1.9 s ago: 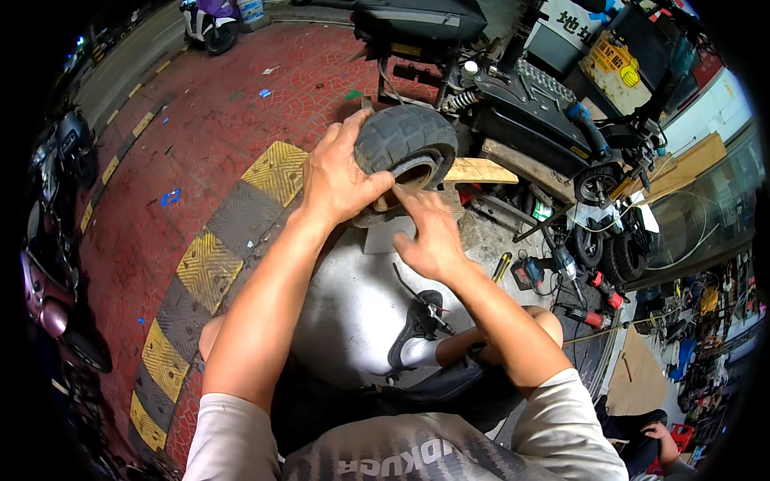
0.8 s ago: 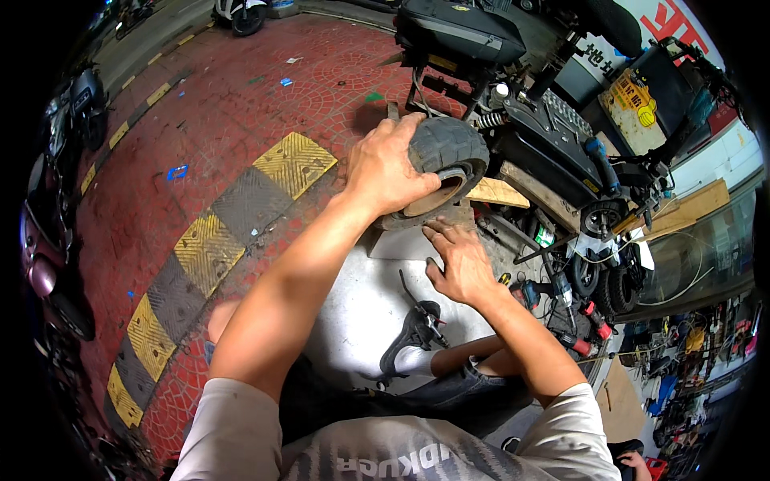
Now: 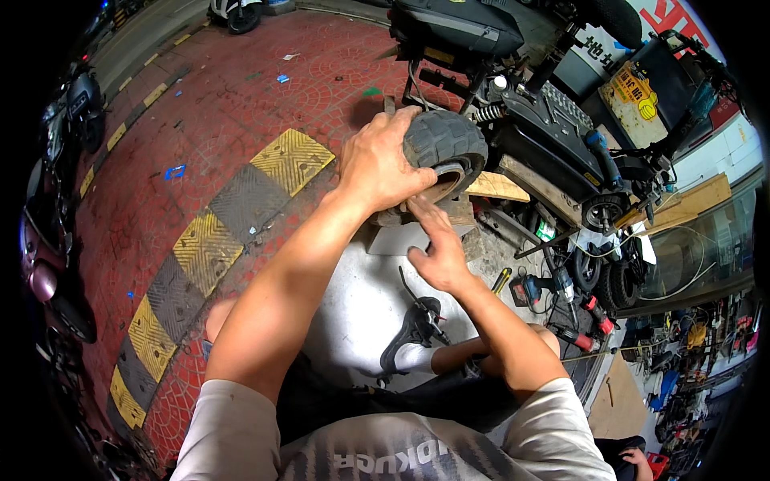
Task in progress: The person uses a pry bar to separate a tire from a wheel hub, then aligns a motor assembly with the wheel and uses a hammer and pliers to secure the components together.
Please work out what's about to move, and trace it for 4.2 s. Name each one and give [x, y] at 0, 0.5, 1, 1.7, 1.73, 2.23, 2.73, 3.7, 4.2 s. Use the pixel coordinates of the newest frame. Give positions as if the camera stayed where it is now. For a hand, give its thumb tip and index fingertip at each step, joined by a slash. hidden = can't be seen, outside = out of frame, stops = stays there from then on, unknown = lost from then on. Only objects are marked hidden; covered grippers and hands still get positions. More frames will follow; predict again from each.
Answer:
left hand: [423, 171]/[415, 106] [413, 172]/[403, 107] [406, 193]/[398, 121] [411, 198]/[402, 124] [414, 197]/[403, 123] [406, 185]/[400, 117] [421, 173]/[408, 109] stops
right hand: [411, 248]/[412, 208] [412, 238]/[410, 203] [475, 197]/[422, 176] [450, 186]/[437, 157] [438, 191]/[430, 161] [412, 264]/[411, 238] [417, 217]/[407, 183] [442, 235]/[447, 183] [426, 201]/[418, 173]

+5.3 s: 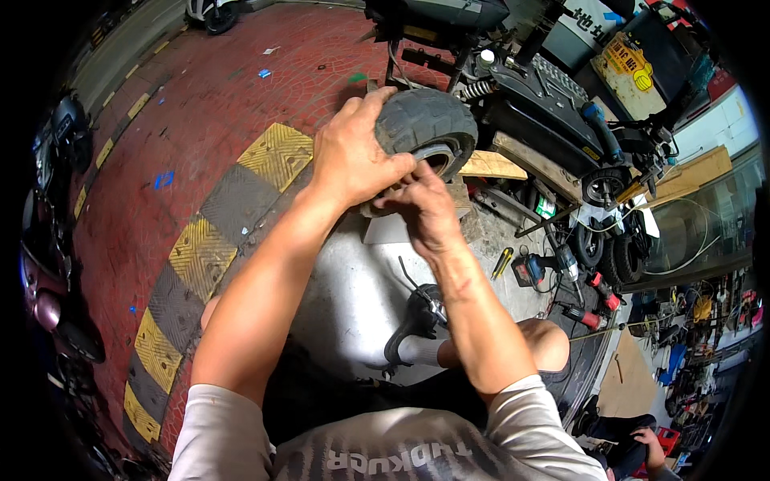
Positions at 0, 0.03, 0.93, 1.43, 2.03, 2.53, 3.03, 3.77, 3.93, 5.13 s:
small scooter tire with metal rim: [425, 139] [422, 140] [412, 152] [417, 155] [418, 153] [424, 152] [406, 150] stops
metal air blow gun with hose: [434, 305] [434, 305] [434, 305] [434, 305] [434, 305] [434, 305] [430, 299] [450, 280] [463, 270] [478, 236]
left hand: [407, 155]/[391, 89] [404, 154]/[387, 89] [385, 152]/[372, 88] [393, 154]/[383, 89] [393, 155]/[380, 89] [398, 154]/[388, 87] [386, 146]/[364, 89] [378, 139]/[352, 88] [379, 138]/[355, 86] [383, 132]/[352, 83]
right hand: [396, 194]/[389, 156] [388, 195]/[383, 154] [392, 247]/[397, 205] [369, 246]/[374, 220] [382, 223]/[389, 180] [409, 226]/[412, 199] [432, 301]/[442, 296] [450, 298]/[461, 288] [463, 279]/[477, 276] [474, 251]/[492, 257]

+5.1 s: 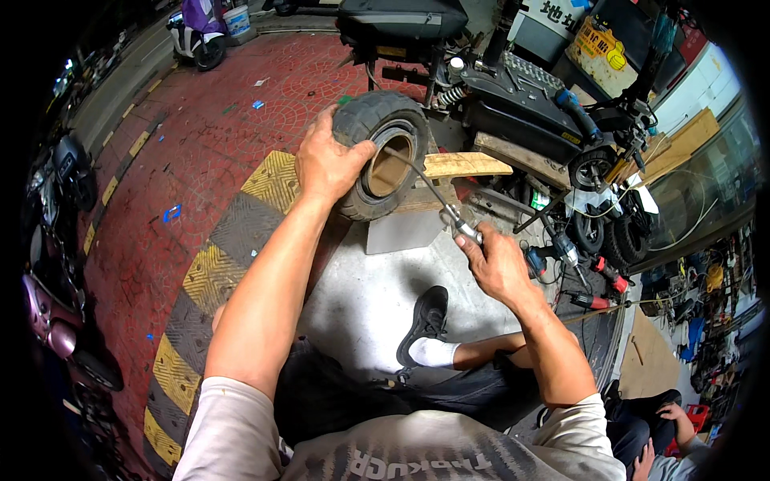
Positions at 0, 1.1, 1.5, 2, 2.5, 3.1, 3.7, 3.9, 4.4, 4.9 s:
small scooter tire with metal rim: [381, 154] [380, 152] [380, 153] [383, 151] [377, 151] [385, 149] [380, 152] [382, 156] [375, 155] [362, 157]
metal air blow gun with hose: [461, 225] [459, 244] [468, 241] [481, 213] [469, 216] [484, 216] [505, 189] [492, 201] [465, 226] [490, 201]
left hand: [363, 143]/[331, 105] [367, 147]/[331, 109] [370, 146]/[333, 108] [378, 148]/[338, 107] [374, 149]/[333, 108] [377, 149]/[336, 108] [370, 149]/[333, 108] [368, 153]/[334, 111] [357, 151]/[324, 112] [337, 152]/[314, 118]
right hand: [459, 239]/[479, 244] [463, 262]/[484, 258] [466, 256]/[486, 252] [481, 229]/[500, 224] [470, 237]/[491, 233] [486, 234]/[504, 228] [503, 206]/[519, 201] [490, 219]/[506, 212] [472, 233]/[487, 228] [486, 217]/[501, 212]

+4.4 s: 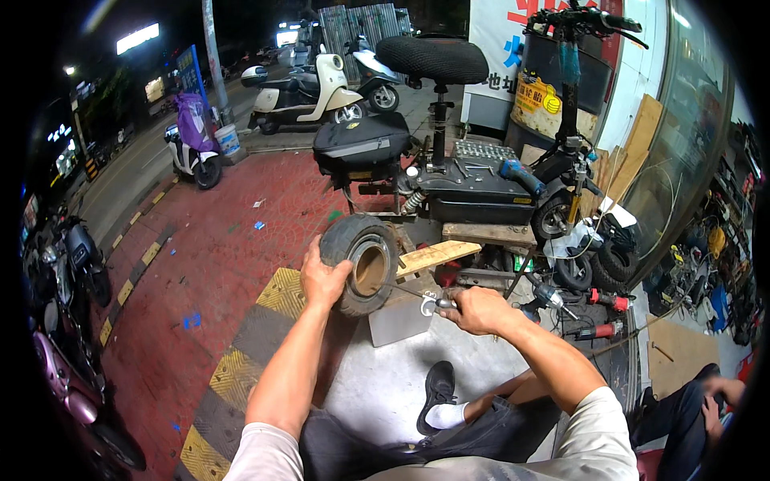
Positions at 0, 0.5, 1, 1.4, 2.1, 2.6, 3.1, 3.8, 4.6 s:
small scooter tire with metal rim: [361, 263] [352, 266] [350, 267] [351, 266] [342, 269] [358, 265] [366, 261] [361, 263] [370, 251]
metal air blow gun with hose: [438, 302] [451, 278] [429, 288] [425, 306] [434, 317] [422, 301] [424, 301] [481, 305] [446, 372]
left hand: [346, 263]/[317, 235] [332, 265]/[310, 240] [326, 267]/[305, 242] [332, 266]/[308, 240] [317, 271]/[296, 250] [345, 266]/[319, 239] [356, 263]/[325, 233] [345, 267]/[316, 237] [363, 271]/[336, 233]
right hand: [445, 307]/[459, 299] [452, 291]/[466, 284] [428, 303]/[441, 298] [428, 317]/[444, 312] [436, 331]/[450, 325] [424, 312]/[441, 309] [435, 306]/[450, 300] [483, 323]/[486, 312] [395, 307]/[378, 276]

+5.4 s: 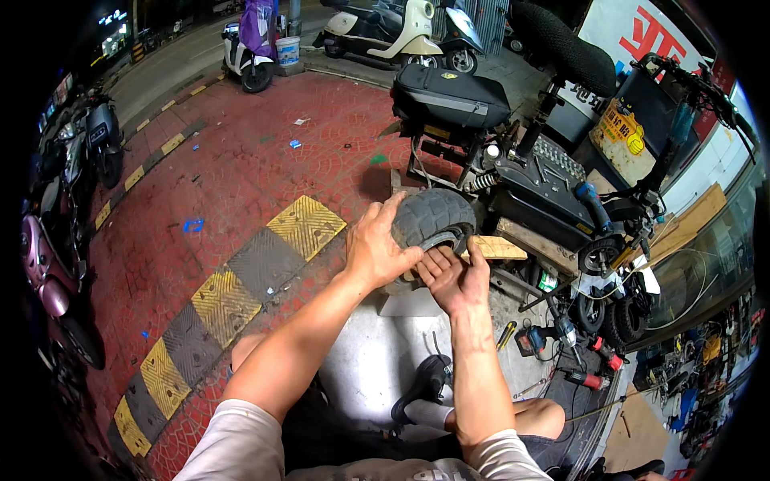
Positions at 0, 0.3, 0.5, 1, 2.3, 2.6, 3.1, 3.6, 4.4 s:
right hand: [470, 237]/[433, 241] [481, 231]/[435, 223] [455, 238]/[435, 220] [439, 318]/[445, 315] [413, 302]/[409, 261] [457, 304]/[446, 267] [415, 303]/[414, 266] [462, 246]/[429, 237] [403, 294]/[402, 273]

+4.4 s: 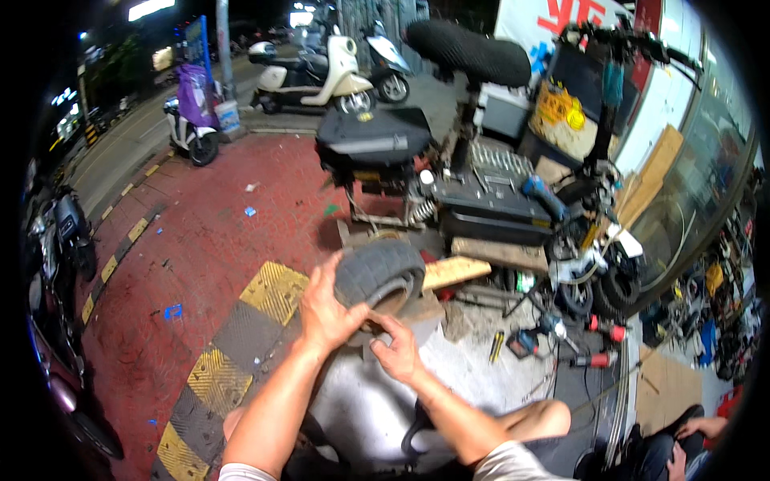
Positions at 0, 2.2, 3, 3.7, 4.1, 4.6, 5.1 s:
small scooter tire with metal rim: [380, 285] [403, 291] [399, 288] [402, 293] [395, 294] [408, 289] [379, 279]
metal air blow gun with hose: hidden [407, 271] [396, 284] [396, 278] [576, 258] [555, 385] [542, 424]
left hand: [363, 305]/[339, 251] [395, 298]/[379, 217] [394, 286]/[381, 250] [391, 283]/[374, 222] [388, 280]/[365, 214] [398, 271]/[383, 209] [359, 253]/[353, 209]
right hand: [371, 341]/[367, 321] [434, 312]/[439, 288] [425, 326]/[439, 305] [423, 308]/[434, 305] [559, 285]/[557, 292] [514, 444]/[509, 449] [535, 431]/[529, 440]

